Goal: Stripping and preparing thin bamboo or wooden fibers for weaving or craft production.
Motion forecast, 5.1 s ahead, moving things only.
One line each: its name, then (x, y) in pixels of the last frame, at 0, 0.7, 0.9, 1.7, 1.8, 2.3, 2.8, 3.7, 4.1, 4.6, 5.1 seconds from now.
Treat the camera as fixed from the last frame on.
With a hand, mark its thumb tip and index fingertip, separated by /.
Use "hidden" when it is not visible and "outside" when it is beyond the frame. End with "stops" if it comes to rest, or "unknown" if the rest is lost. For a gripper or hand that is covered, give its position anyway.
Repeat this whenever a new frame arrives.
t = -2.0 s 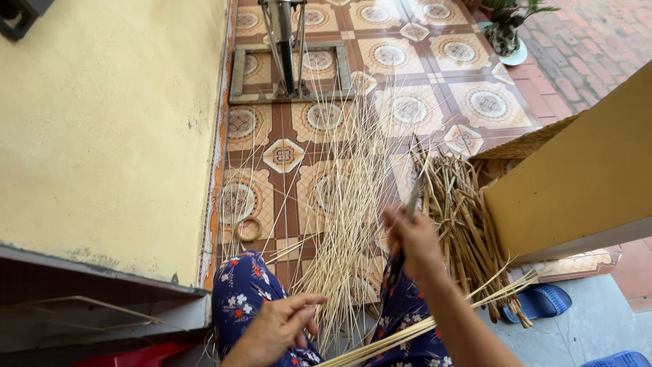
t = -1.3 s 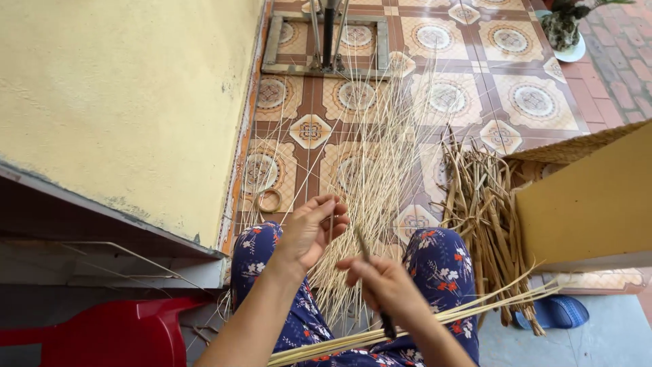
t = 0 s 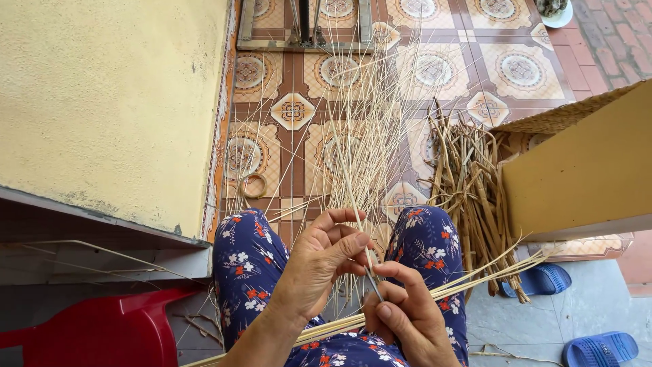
small black-handled knife: (379, 296) (381, 299) (381, 299) (378, 299) (379, 294) (372, 292) (370, 280) (368, 269) (368, 267) (366, 267) (396, 232)
thin bamboo strip: (360, 226) (359, 228) (359, 228) (356, 233) (359, 234) (356, 238) (362, 254) (356, 266) (356, 260) (357, 253) (383, 235)
left hand: (360, 236)/(359, 216) (363, 245)/(360, 217) (363, 246)/(359, 216) (364, 252)/(357, 221) (367, 255)/(360, 223) (357, 245)/(362, 242) (361, 280)/(360, 292) (350, 283)/(356, 281) (356, 282)/(355, 274) (333, 294)/(333, 289) (302, 320)/(307, 311)
right hand: (382, 303)/(378, 266) (384, 308)/(379, 272) (385, 307)/(378, 272) (383, 305)/(378, 276) (384, 303)/(382, 281) (378, 302)/(375, 275) (369, 293)/(370, 264) (363, 278)/(362, 245) (363, 275)/(362, 242) (360, 273)/(358, 242) (392, 240)/(391, 218)

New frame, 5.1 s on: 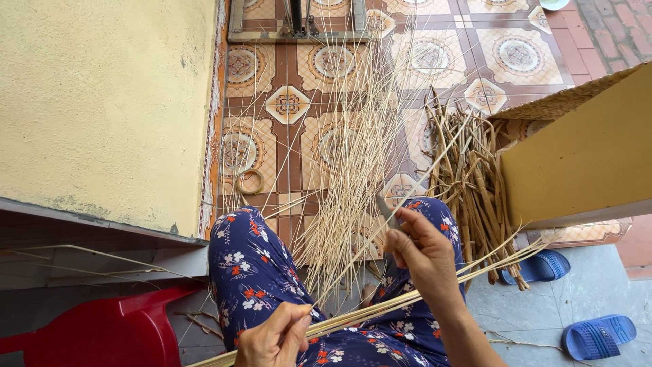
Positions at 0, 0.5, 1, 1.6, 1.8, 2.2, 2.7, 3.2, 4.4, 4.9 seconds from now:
small black-handled knife: (395, 226) (362, 245) (380, 231) (375, 223) (357, 240) (365, 238) (372, 238) (365, 263) (369, 264) (362, 266)
thin bamboo strip: (382, 229) (354, 239) (370, 232) (363, 227) (349, 238) (356, 238) (359, 231) (352, 242) (354, 244) (346, 255)
left hand: (302, 317)/(308, 308) (323, 291)/(327, 276) (327, 294)/(336, 295) (282, 320)/(292, 302) (331, 270)/(334, 253) (326, 272)/(336, 275) (284, 308)/(292, 300) (338, 258)/(346, 255) (340, 257)/(348, 254) (333, 267)/(341, 270)
right hand: (392, 234)/(390, 212) (357, 253)/(355, 232) (378, 236)/(374, 217) (372, 229)/(368, 214) (352, 245)/(350, 224) (361, 241)/(356, 222) (367, 234)/(365, 217) (354, 252)/(349, 231) (361, 252)/(352, 237) (353, 255)/(347, 240)

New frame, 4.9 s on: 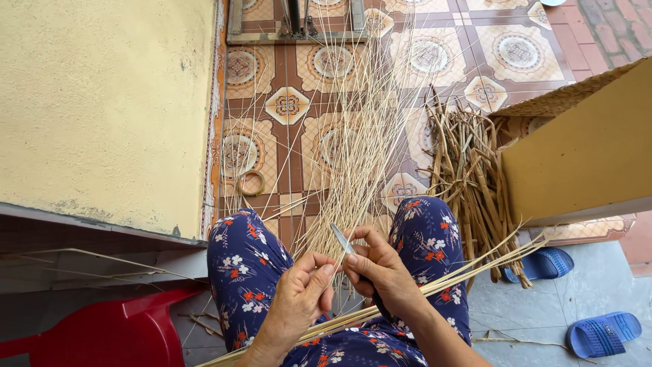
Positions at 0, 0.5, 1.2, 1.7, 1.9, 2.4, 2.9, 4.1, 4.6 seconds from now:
small black-handled knife: (360, 265) (362, 266) (378, 254) (367, 260) (374, 257) (377, 248) (373, 257) (378, 249) (404, 229)
thin bamboo strip: (343, 255) (347, 251) (361, 246) (352, 247) (356, 245) (364, 236) (356, 243) (355, 243) (341, 253)
left hand: (330, 267)/(339, 270) (315, 287)/(325, 292) (301, 316)/(309, 322) (339, 265)/(345, 265) (325, 278)/(335, 281) (319, 288)/(326, 277) (341, 258)/(348, 263) (324, 279)/(329, 280) (270, 300)/(278, 299)
right hand: (350, 254)/(344, 240) (354, 250)/(350, 241) (372, 237)/(370, 231) (358, 247)/(352, 234) (366, 241)/(362, 233) (368, 232)/(366, 228) (363, 242)/(358, 230) (366, 231)/(367, 229) (402, 210)/(400, 208)

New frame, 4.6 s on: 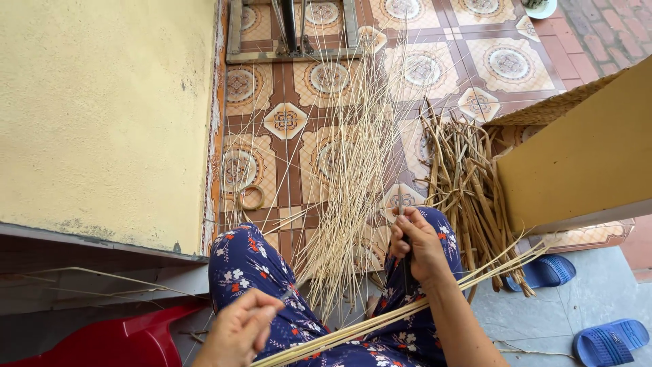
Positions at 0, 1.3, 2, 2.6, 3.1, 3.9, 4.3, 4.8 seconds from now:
small black-handled knife: (403, 234) (324, 301) (452, 123) (383, 245) (385, 243) (405, 243) (443, 263) (425, 274)
thin bamboo strip: (341, 260) (319, 188) (365, 172) outside (342, 161) hidden hidden hidden
left hand: (272, 308)/(279, 307) (322, 139)/(334, 132) (270, 262)/(290, 262) outside (356, 195)/(338, 163) (331, 323)/(334, 318) (333, 311)/(331, 309) (340, 318)/(337, 314)
right hand: (401, 216)/(399, 213) (305, 290)/(289, 284) (456, 88)/(445, 96) (372, 226)/(359, 225) (377, 223)/(360, 221) (401, 213)/(386, 197) (444, 227)/(426, 206) (419, 241)/(399, 222)

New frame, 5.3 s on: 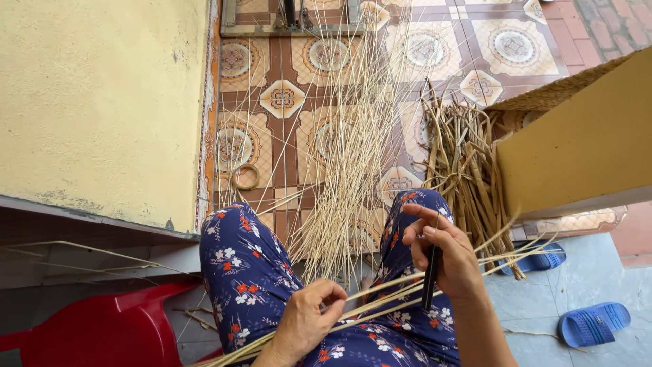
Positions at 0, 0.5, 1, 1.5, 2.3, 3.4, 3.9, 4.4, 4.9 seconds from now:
small black-handled knife: (432, 263) (445, 275) (429, 286) (364, 286) (363, 295) (390, 281) (381, 286) stops
long bamboo strip: (382, 286) (377, 283) (354, 248) (333, 246) (327, 229) (359, 221) (354, 226) stops
left hand: (341, 302)/(341, 299) (339, 300)/(337, 297) (323, 275)/(326, 271) (325, 258)/(323, 251) (329, 212)/(335, 205) (351, 230)/(356, 212) (355, 233)/(358, 215) (353, 238)/(365, 217) (358, 237)/(370, 220)
right hand: (428, 230)/(410, 208) (444, 237)/(422, 215) (411, 252)/(395, 252) (347, 245)/(334, 244) (334, 249)/(318, 252) (391, 243)/(370, 233) (380, 256)/(370, 218) (375, 254)/(363, 223) (378, 255)/(365, 226)

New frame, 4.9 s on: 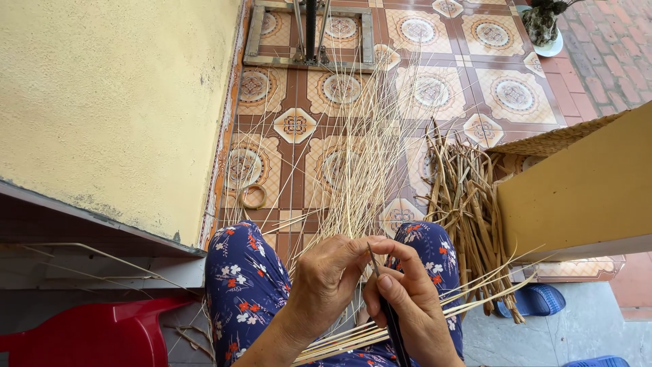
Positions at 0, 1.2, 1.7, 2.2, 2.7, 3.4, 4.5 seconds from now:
small black-handled knife: (387, 306) (390, 304) (395, 297) (392, 288) (383, 276) (388, 264) (385, 260)
long bamboo strip: (365, 249) (368, 252) (373, 250) (377, 243) (362, 235) (366, 227) (369, 199)
left hand: (367, 257)/(379, 241) (365, 259)/(384, 243) (371, 259)/(374, 248) (364, 252)/(371, 242) (359, 248)/(368, 241) (352, 246)/(357, 234) (359, 243)/(367, 216)
right hand: (384, 276)/(373, 246) (386, 271)/(376, 251) (394, 269)/(382, 247) (387, 253)/(376, 237) (374, 237)/(364, 232) (373, 225)/(366, 224) (377, 225)/(368, 224)

